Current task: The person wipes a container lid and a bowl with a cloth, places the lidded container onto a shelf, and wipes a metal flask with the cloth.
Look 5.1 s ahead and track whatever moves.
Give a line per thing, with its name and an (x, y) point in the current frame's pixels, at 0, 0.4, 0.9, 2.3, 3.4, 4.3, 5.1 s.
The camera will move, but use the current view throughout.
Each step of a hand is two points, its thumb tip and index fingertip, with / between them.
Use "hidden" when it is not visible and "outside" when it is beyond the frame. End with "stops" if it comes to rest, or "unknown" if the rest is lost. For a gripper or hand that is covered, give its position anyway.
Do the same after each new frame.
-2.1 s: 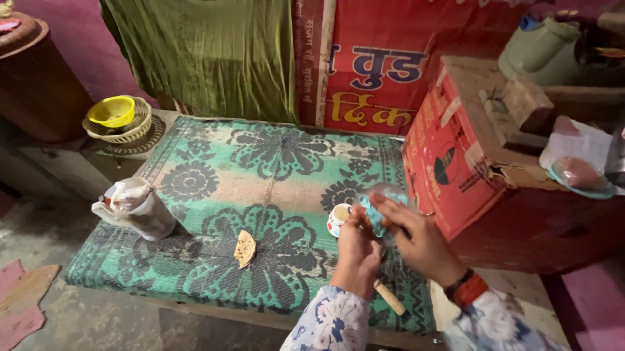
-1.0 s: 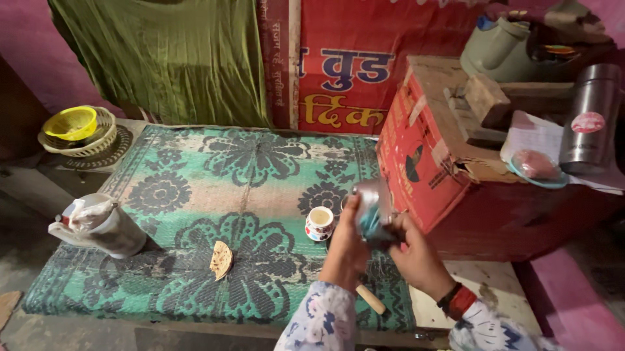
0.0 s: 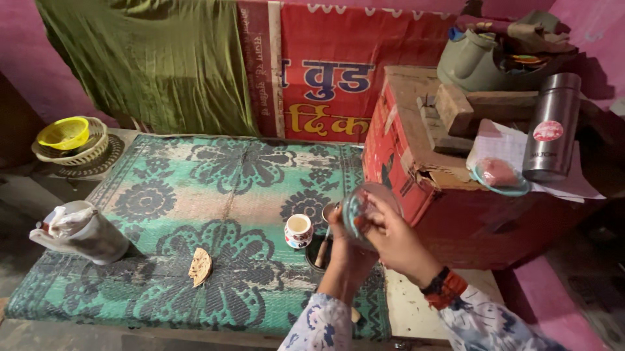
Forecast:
clear plastic bowl: (371, 214) (364, 211) (362, 202) (410, 196) (411, 197) (402, 207) (400, 223)
small teal cloth: (356, 214) (360, 228) (369, 215) (405, 216) (408, 228) (402, 227) (421, 238)
left hand: (338, 209)/(368, 208) (326, 207)/(360, 201) (327, 197)/(357, 192) (378, 180)/(406, 187) (380, 183)/(400, 184) (377, 201)/(401, 197) (369, 206)/(402, 206)
right hand: (360, 228)/(359, 205) (385, 264)/(369, 234) (392, 255)/(367, 217) (413, 229)/(403, 222) (419, 240)/(417, 224) (398, 244)/(393, 233) (424, 253)/(410, 239)

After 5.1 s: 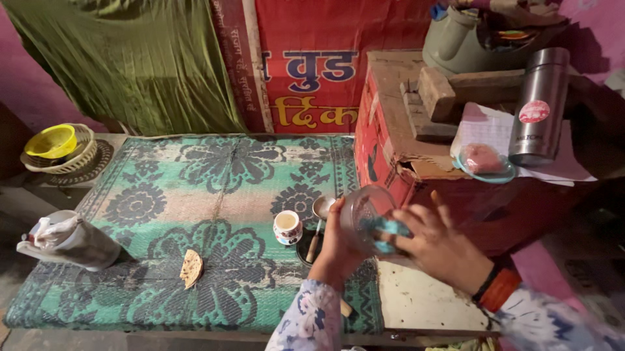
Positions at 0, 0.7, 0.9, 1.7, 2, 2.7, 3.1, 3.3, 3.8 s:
clear plastic bowl: (369, 217) (370, 217) (369, 213) (374, 208) (370, 203) (382, 206) (383, 211) (382, 209) (394, 204)
small teal cloth: (389, 233) (377, 231) (362, 226) (368, 233) (377, 241) (420, 194) (393, 198) (393, 179) (412, 173)
left hand: (335, 202)/(372, 199) (340, 202)/(374, 205) (332, 197)/(366, 195) (344, 198)/(379, 204) (341, 185)/(373, 182) (334, 199)/(361, 196) (356, 204)/(367, 208) (356, 203)/(369, 207) (366, 197)/(378, 204)
right hand: (392, 248)/(377, 235) (380, 242)/(382, 229) (362, 234)/(357, 223) (374, 240)/(363, 229) (385, 252)/(373, 228) (427, 202)/(417, 193) (409, 202)/(403, 187) (407, 190)/(403, 173) (426, 183)/(415, 167)

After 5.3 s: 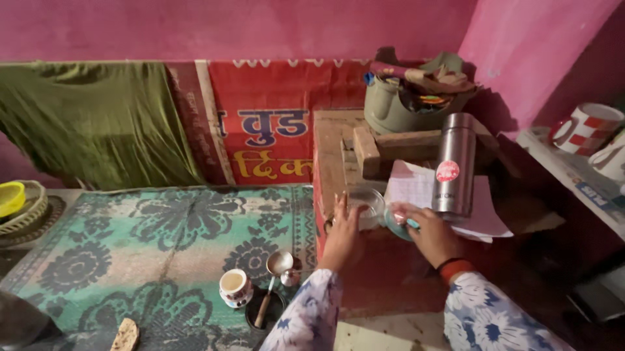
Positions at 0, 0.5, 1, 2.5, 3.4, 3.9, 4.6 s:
light blue round lid: (400, 224) (400, 224) (405, 222) (282, 264) (277, 258) (258, 258) (261, 257)
small teal cloth: (412, 223) (380, 207) (415, 237) (283, 243) (288, 267) (262, 277) (263, 250)
small pink packet: (400, 212) (359, 207) stops
left hand: (358, 232)/(364, 212) (350, 222)/(339, 192) (357, 229)/(338, 205) (250, 259)/(284, 243) (249, 253)/(280, 239) (225, 254)/(265, 239) (231, 250)/(263, 235)
right hand: (407, 230)/(407, 218) (378, 212)/(371, 197) (404, 243)/(407, 233) (298, 255)/(284, 243) (299, 266)/(289, 254) (281, 284)/(272, 271) (279, 258)/(266, 245)

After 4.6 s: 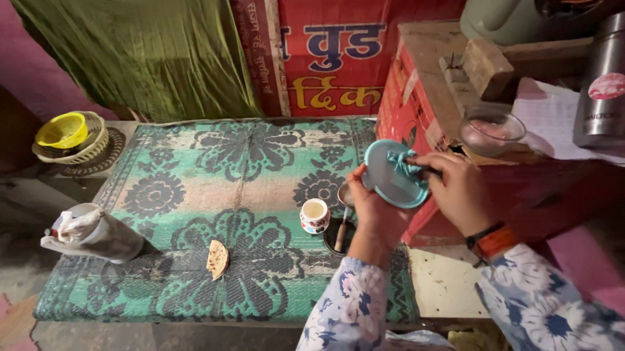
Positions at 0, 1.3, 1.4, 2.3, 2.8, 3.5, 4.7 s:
light blue round lid: (395, 174) (392, 170) (389, 168) (382, 175) (410, 186) (421, 179) (448, 179)
small teal cloth: (406, 165) (391, 166) (397, 162) (394, 171) (410, 178) (435, 188) (426, 164)
left hand: (360, 166)/(397, 150) (354, 164)/(395, 150) (351, 162)/(390, 146) (346, 169)/(387, 155) (390, 167)/(394, 165) (386, 173)/(411, 164) (405, 177)/(425, 161)
right hand: (426, 173)/(411, 159) (415, 176)/(396, 162) (417, 167)/(403, 152) (414, 180)/(402, 166) (417, 197)/(412, 180) (445, 210)/(441, 190) (458, 176)/(437, 160)

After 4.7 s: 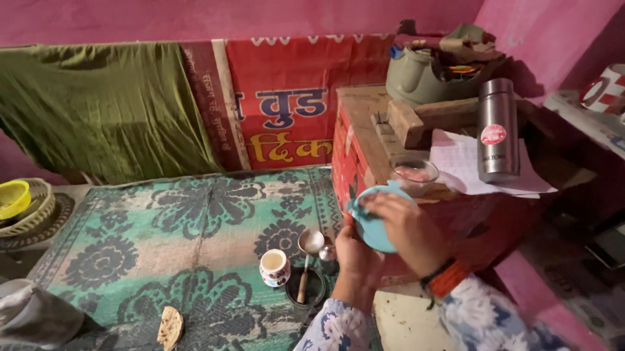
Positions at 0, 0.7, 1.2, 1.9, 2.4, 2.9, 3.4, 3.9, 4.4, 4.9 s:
light blue round lid: (385, 218) (402, 181) (429, 166) (416, 170) (415, 169) (411, 166) (421, 161) stops
small teal cloth: (357, 208) (421, 202) (465, 188) (447, 194) (449, 192) (448, 187) (452, 172) (454, 179) (449, 155) (456, 152)
left hand: (349, 220)/(363, 204) (363, 182)/(383, 167) (395, 154)/(401, 154) (402, 165)/(389, 156) (398, 170)/(398, 161) (389, 164)/(388, 158) (401, 179)/(393, 149) (411, 184)/(424, 163) (413, 185)/(422, 166) (407, 186)/(418, 165)
right hand: (385, 216)/(366, 203) (452, 212)/(435, 201) (456, 168)/(455, 180) (432, 167)/(434, 166) (428, 167)/(430, 163) (432, 164)/(431, 159) (444, 162)/(437, 155) (457, 170)/(435, 163) (437, 166)/(432, 147) (433, 188)/(420, 161)

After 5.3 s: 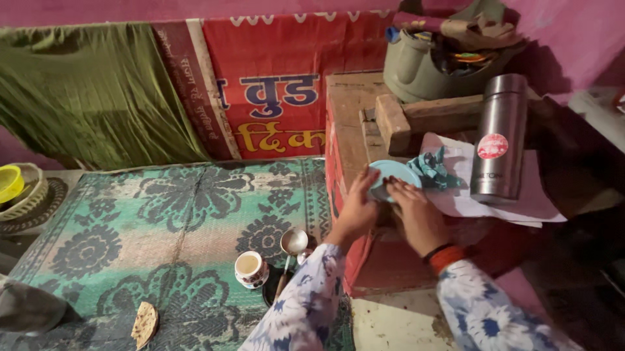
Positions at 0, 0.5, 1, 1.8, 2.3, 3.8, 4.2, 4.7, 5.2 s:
clear plastic bowl: hidden hidden (391, 214) (382, 206) (372, 224) hidden hidden hidden hidden
light blue round lid: (393, 180) (389, 188) (389, 193) (380, 188) (388, 181) hidden hidden hidden hidden
left hand: (382, 203)/(380, 175) (396, 199)/(370, 173) (383, 196)/(365, 175) (351, 206)/(330, 178) (343, 197)/(349, 173) unknown
right hand: (399, 207)/(388, 182) (403, 203)/(402, 174) (392, 203)/(401, 177) (382, 182)/(393, 170) (444, 191)/(413, 186) unknown

